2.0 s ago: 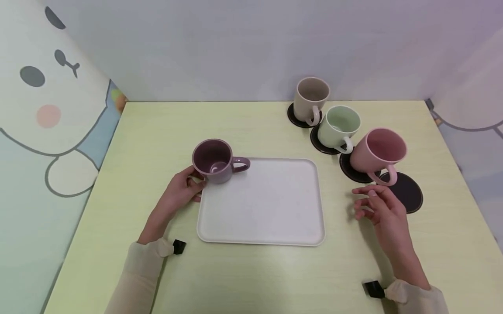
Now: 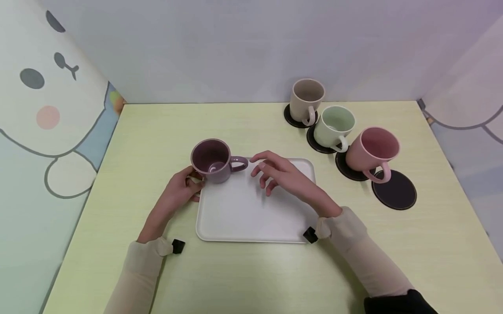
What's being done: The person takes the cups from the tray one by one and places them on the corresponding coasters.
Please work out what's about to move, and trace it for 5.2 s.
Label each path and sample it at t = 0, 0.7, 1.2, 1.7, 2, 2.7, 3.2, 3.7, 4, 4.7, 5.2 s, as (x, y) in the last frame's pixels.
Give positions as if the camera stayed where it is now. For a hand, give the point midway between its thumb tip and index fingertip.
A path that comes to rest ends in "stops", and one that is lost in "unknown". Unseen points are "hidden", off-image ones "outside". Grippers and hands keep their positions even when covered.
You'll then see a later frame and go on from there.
purple mug: (212, 161) (212, 161) (212, 162) (213, 162) (218, 159) (234, 160) (258, 162) (277, 169) (287, 175) (311, 178) (337, 182)
right hand: (254, 164) (246, 160) (239, 166) (236, 173) (239, 176) (257, 180) (282, 187) (300, 195) (310, 202) (332, 210) (355, 211)

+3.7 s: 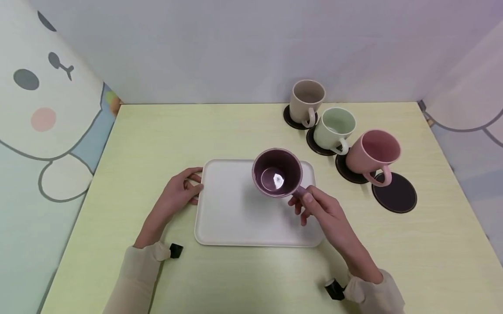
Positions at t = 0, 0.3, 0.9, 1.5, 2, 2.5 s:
purple mug: (277, 173) (287, 178) (311, 181) (338, 186) (363, 195) (385, 205)
right hand: (300, 199) (310, 206) (333, 215) (355, 216) (380, 225) (404, 235)

